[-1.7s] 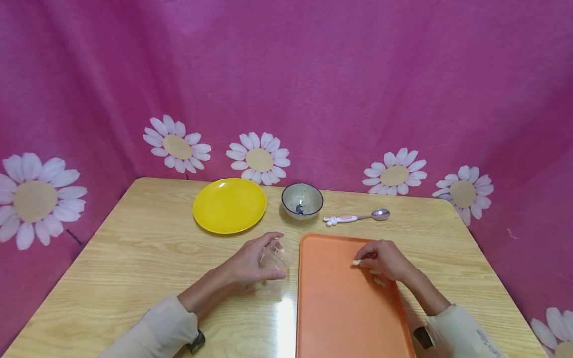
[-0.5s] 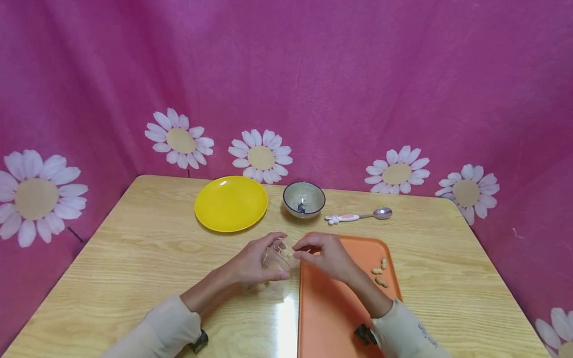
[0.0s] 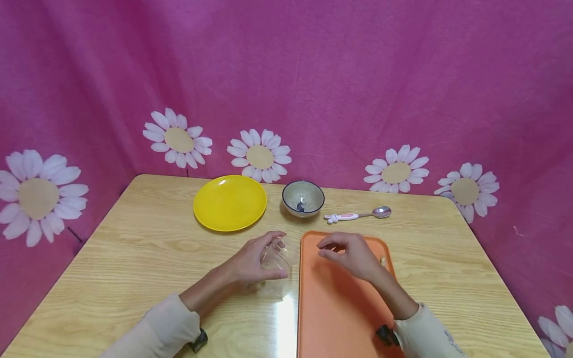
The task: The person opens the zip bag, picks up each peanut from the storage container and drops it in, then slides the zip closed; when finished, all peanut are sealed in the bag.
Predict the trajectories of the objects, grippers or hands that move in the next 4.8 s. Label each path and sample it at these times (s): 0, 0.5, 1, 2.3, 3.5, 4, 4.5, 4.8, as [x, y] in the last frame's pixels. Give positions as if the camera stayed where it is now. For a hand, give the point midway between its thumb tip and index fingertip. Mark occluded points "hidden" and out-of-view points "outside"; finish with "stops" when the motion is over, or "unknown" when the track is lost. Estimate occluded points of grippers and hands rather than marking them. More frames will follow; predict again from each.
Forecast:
peanut in shell: [375, 270] [375, 270] [375, 271] [307, 247] hidden hidden hidden hidden
right hand: [320, 247] [358, 254] [373, 267] [309, 244] [345, 246] [373, 255] [377, 260] [376, 261]

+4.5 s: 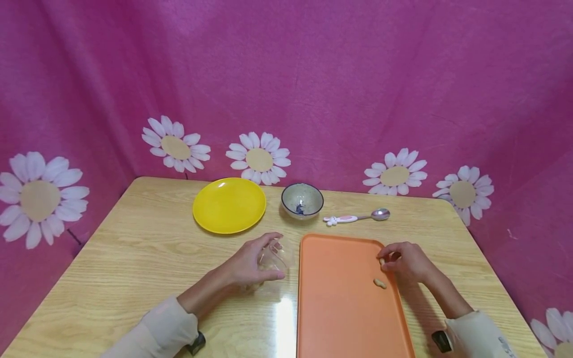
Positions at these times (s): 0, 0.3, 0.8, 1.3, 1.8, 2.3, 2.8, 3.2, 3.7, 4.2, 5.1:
peanut in shell: [382, 263] [383, 261] [375, 254] [334, 242] [288, 248] hidden hidden hidden hidden hidden hidden
peanut in shell: [380, 283] [380, 283] [380, 283] [380, 283] [380, 283] [380, 283] [380, 283] [380, 283] [378, 281] [364, 258] [292, 250]
right hand: [379, 260] [377, 260] [374, 249] [337, 237] [297, 243] [316, 246] [350, 257] [370, 270] [372, 277] [362, 256] [299, 244]

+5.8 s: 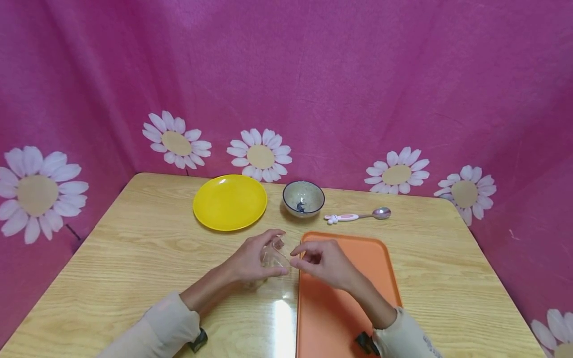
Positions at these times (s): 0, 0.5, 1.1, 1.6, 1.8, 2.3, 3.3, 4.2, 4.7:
left hand: [290, 247] [279, 234] [271, 242] [268, 238] [267, 238] [265, 239] [274, 245] [280, 248] [279, 250]
right hand: [295, 257] [295, 255] [301, 248] [298, 244] [298, 244] [297, 245] [286, 247] [284, 249] [285, 251]

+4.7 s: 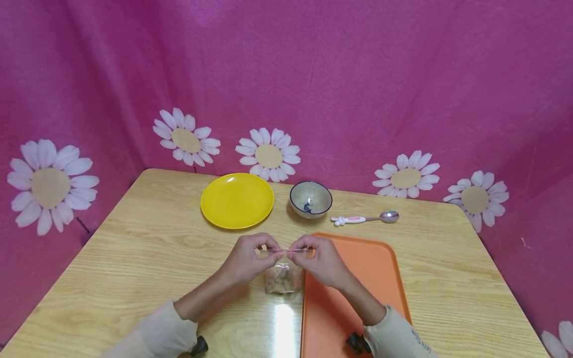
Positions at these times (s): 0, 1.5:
clear zip bag: [283, 272] [273, 282]
left hand: [286, 250] [260, 245]
right hand: [292, 251] [304, 251]

